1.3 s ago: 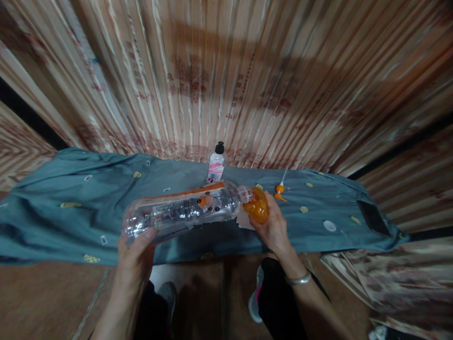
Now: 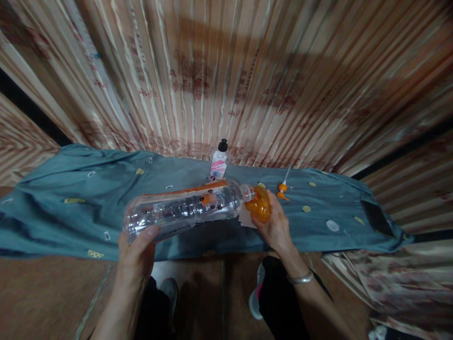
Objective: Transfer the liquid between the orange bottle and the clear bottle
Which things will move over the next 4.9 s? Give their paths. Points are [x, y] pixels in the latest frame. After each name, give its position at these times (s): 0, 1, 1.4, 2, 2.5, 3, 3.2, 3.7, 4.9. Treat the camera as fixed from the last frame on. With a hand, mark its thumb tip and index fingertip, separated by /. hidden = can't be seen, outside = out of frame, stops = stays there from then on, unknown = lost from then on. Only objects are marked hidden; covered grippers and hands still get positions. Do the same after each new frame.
left hand: [157, 222]/[145, 200] [158, 222]/[147, 200] [159, 221]/[147, 199] [164, 220]/[153, 202] [165, 221]/[152, 203] stops

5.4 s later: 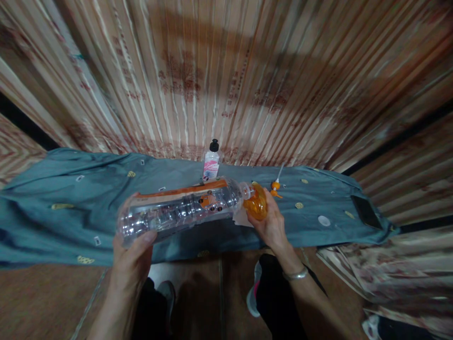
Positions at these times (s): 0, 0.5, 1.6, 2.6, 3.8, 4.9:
left hand: [158, 227]/[141, 198] [157, 227]/[137, 194] [158, 227]/[138, 194] [159, 224]/[142, 196] [165, 221]/[146, 192] [165, 226]/[130, 183]

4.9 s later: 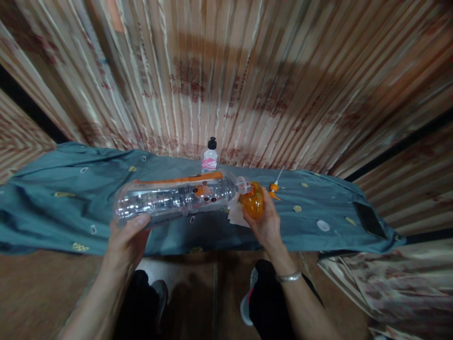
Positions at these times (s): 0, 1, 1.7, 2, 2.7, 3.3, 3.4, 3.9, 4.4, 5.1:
left hand: [153, 210]/[127, 172] [155, 210]/[130, 172] [154, 210]/[136, 176] [156, 209]/[141, 178] [157, 209]/[133, 172] [155, 210]/[130, 173] [154, 211]/[130, 173] [154, 211]/[130, 173] stops

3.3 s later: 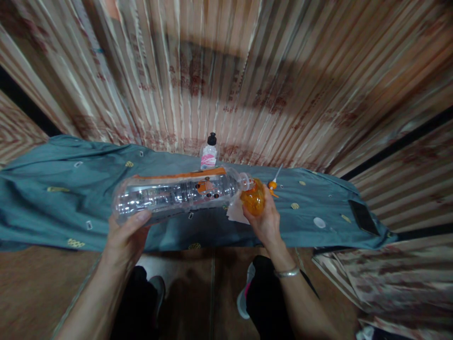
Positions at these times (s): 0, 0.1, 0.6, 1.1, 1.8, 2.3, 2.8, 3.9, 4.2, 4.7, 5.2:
left hand: [155, 206]/[127, 168] [154, 207]/[127, 168] [153, 206]/[128, 168] [156, 206]/[130, 167] [156, 205]/[131, 167] [157, 206]/[130, 167] [156, 207]/[136, 172] [156, 207]/[130, 168] [156, 207]/[130, 169] [155, 208]/[137, 174] [157, 208]/[139, 175]

